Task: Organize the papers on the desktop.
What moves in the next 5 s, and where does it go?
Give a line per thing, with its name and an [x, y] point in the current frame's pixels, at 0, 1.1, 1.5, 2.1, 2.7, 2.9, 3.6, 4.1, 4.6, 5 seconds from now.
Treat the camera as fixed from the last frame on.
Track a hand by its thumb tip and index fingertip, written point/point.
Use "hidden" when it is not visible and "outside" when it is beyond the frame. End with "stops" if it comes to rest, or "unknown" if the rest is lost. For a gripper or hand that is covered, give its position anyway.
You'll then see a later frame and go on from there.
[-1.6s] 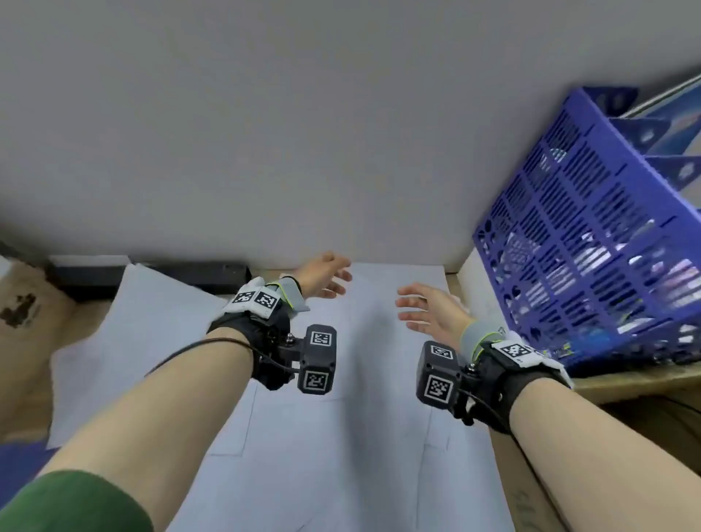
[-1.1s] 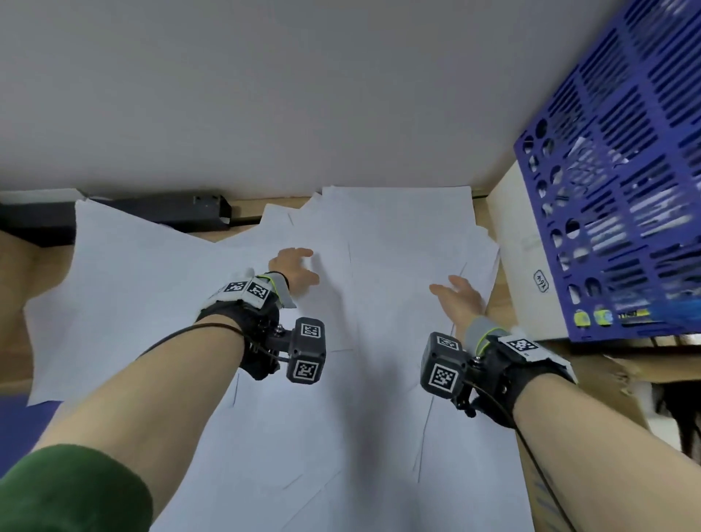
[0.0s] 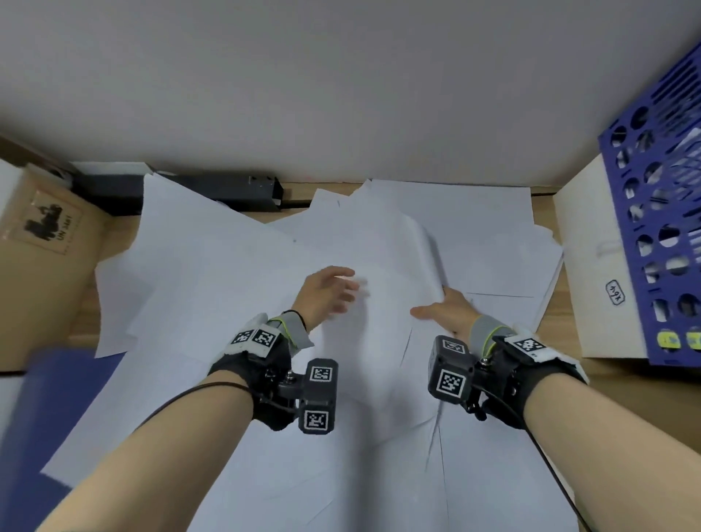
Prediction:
stack of white paper sheets: [378, 302] [356, 319] [376, 303] [354, 377] [361, 382] [357, 376] [414, 326] [334, 359] [320, 364] [316, 351]
left hand: [338, 283]/[347, 275] [310, 325]/[316, 316] [258, 350]/[258, 345] [242, 368]/[239, 342] [261, 400]/[268, 377] [277, 394]/[289, 373] [271, 329]/[289, 337] [245, 396]/[237, 391] [224, 403]/[212, 409] [234, 403]/[236, 400]
right hand: [408, 316]/[415, 301] [394, 346]/[397, 334] [430, 348]/[432, 335] [411, 436]/[412, 419] [410, 438]/[434, 414] [399, 449]/[407, 442] [463, 391]/[470, 375] [375, 429]/[375, 416] [413, 394]/[416, 387] [373, 429]/[373, 425]

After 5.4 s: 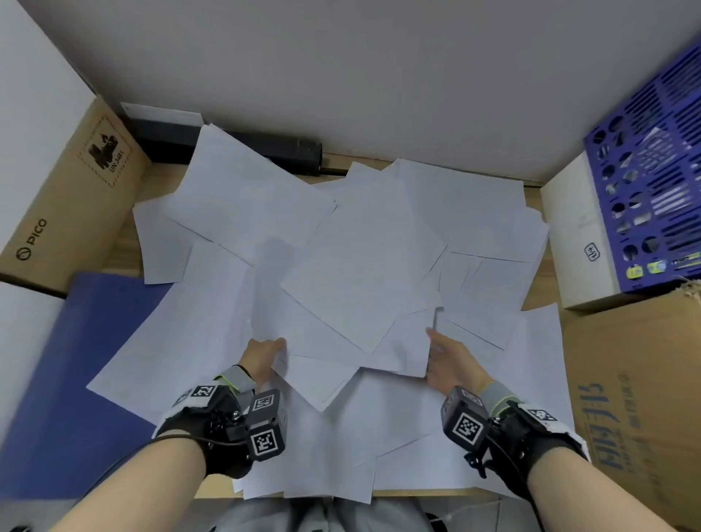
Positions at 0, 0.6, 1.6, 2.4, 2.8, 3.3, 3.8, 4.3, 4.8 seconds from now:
stack of white paper sheets: [353, 296] [358, 329] [375, 336] [371, 337] [374, 336] [393, 286] [353, 236] [347, 251] [350, 248]
left hand: [284, 346]/[278, 343] [271, 340]/[262, 338] [272, 306]/[275, 292] [299, 284]/[293, 280] [327, 289]/[324, 284] [345, 280]/[343, 272] [308, 255]/[302, 220] [288, 241]/[287, 241] [269, 249]/[271, 244]
right hand: [418, 326]/[408, 338] [431, 310]/[434, 312] [444, 354]/[441, 344] [438, 317]/[434, 320] [415, 326]/[430, 322] [450, 280]/[453, 268] [427, 275]/[426, 255] [437, 273]/[428, 274] [457, 265]/[453, 256]

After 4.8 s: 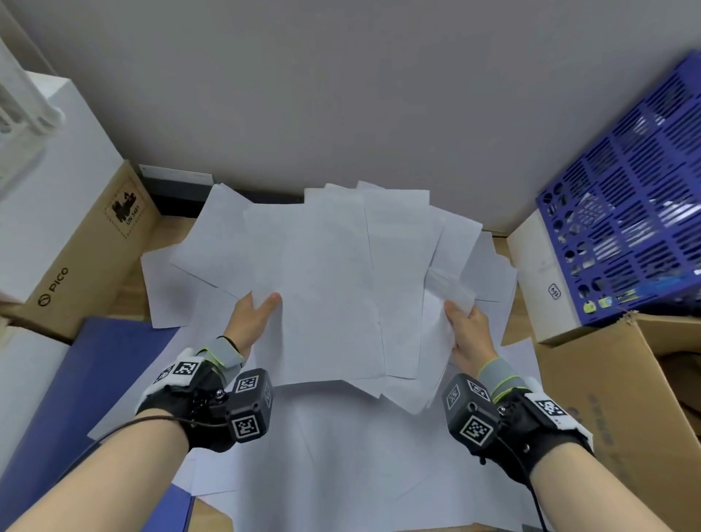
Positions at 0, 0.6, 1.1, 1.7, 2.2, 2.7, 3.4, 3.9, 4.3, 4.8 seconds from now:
stack of white paper sheets: [350, 291] [356, 347] [369, 370] [392, 400] [405, 397] [391, 380] [368, 385] [399, 403] [416, 387] [420, 380]
left hand: [278, 292]/[279, 288] [315, 336]/[289, 334] [343, 336]/[321, 324] [376, 361]/[343, 333] [392, 369]/[365, 328] [361, 340]/[359, 334] [312, 333]/[317, 339] [365, 349]/[352, 342] [390, 332]/[384, 327] [406, 319]/[403, 317]
right hand: [444, 303]/[440, 296] [418, 354]/[418, 342] [423, 382]/[417, 369] [413, 379]/[407, 379] [416, 362]/[403, 361] [430, 368]/[424, 367] [433, 405]/[430, 391] [443, 427]/[438, 413] [450, 394]/[452, 372] [447, 395]/[448, 378]

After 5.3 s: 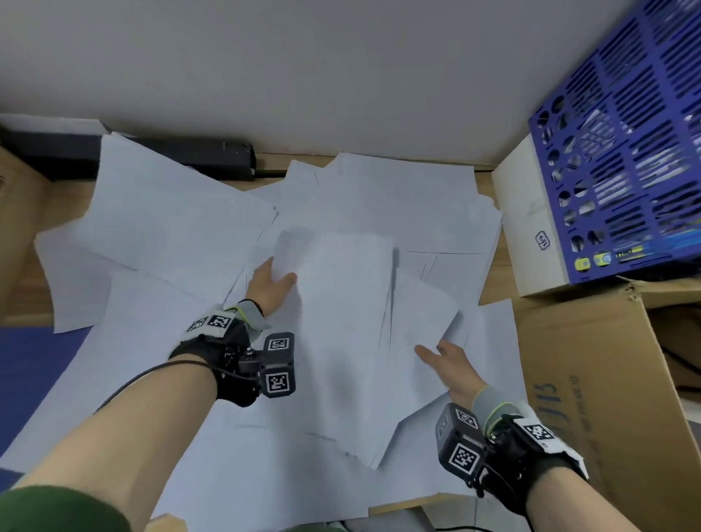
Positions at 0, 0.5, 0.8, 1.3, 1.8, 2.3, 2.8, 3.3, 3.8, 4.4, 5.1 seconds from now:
stack of white paper sheets: [350, 335] [306, 382] [310, 399] [320, 383] [345, 365] [353, 357] [341, 272] [289, 278] [268, 305] [284, 317] [320, 380]
left hand: [290, 275]/[285, 266] [245, 334]/[250, 340] [257, 340]/[259, 345] [266, 328]/[265, 342] [298, 322]/[296, 304] [305, 309]/[314, 292] [287, 234]/[279, 218] [228, 282]/[221, 252] [188, 313]/[207, 277] [200, 341]/[226, 302] [269, 369]/[283, 359]
right hand: [416, 344]/[416, 338] [364, 405]/[361, 399] [391, 390]/[376, 397] [409, 381]/[396, 385] [420, 344]/[410, 340] [411, 328]/[405, 330] [385, 285]/[376, 275] [349, 311]/[340, 283] [348, 311]/[333, 283] [344, 341]/[332, 328] [373, 369]/[365, 355]

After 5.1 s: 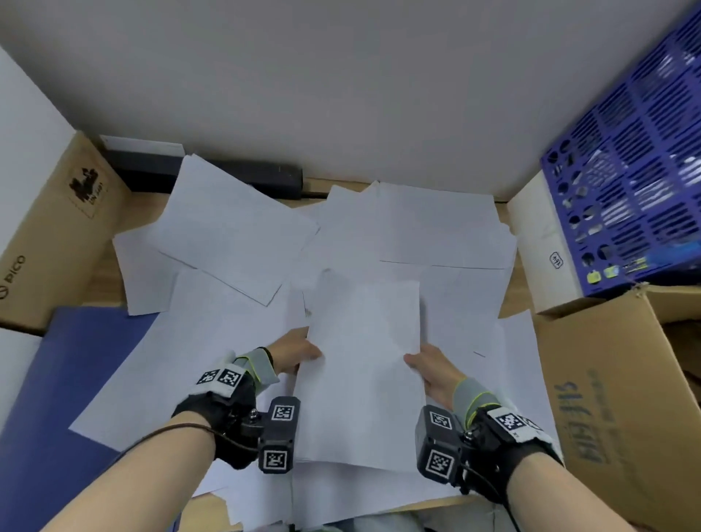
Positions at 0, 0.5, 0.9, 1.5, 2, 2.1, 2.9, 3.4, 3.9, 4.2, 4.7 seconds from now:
stack of white paper sheets: [359, 371] [378, 273] [387, 279] [386, 278] [384, 277] [384, 277] [370, 303] [337, 358] [331, 405] [337, 395] [328, 406]
small bunch of loose white sheets: [444, 227] [444, 227] [452, 225] [457, 220] [455, 231] [461, 228] [566, 124] [357, 312] hidden hidden hidden
left hand: [316, 355]/[329, 347] [337, 278]/[347, 263] [350, 279]/[355, 268] [350, 279]/[353, 266] [350, 278]/[352, 266] [350, 278]/[352, 267] [326, 297]/[330, 292] [262, 353]/[268, 355] [274, 378]/[276, 373] [267, 392]/[276, 374] [291, 388]/[290, 375]
right hand: [406, 364]/[397, 354] [463, 287]/[478, 285] [450, 261]/[457, 264] [457, 253]/[464, 260] [466, 260]/[490, 279] [469, 258]/[474, 270] [538, 174]/[544, 154] [415, 339]/[406, 330] [404, 404]/[397, 397] [415, 385]/[412, 382] [395, 377]/[391, 380]

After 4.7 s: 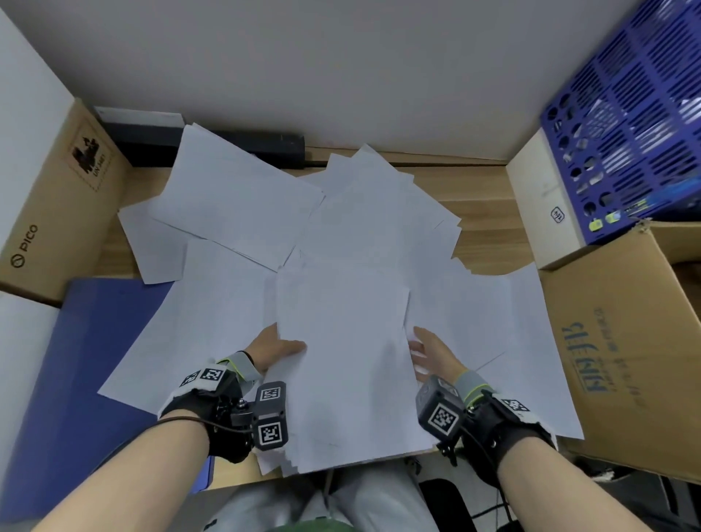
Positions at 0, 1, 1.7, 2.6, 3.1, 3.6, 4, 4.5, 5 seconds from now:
stack of white paper sheets: [348, 362] [364, 228] [366, 232] [319, 326] [328, 324] [362, 269] [369, 287] [371, 284] [358, 294]
left hand: [311, 346]/[310, 335] [320, 227]/[308, 193] [309, 228]/[313, 220] [267, 289]/[263, 260] [273, 281]/[269, 288] [302, 275]/[287, 258] [312, 296]/[293, 273] [285, 257]/[286, 260] [290, 289]/[281, 280]
right hand: [410, 332]/[405, 336] [426, 237]/[428, 212] [426, 226]/[429, 204] [352, 259]/[343, 259] [376, 293]/[379, 286] [447, 258]/[440, 243] [459, 236]/[440, 243] [457, 225]/[437, 230] [436, 267]/[430, 269]

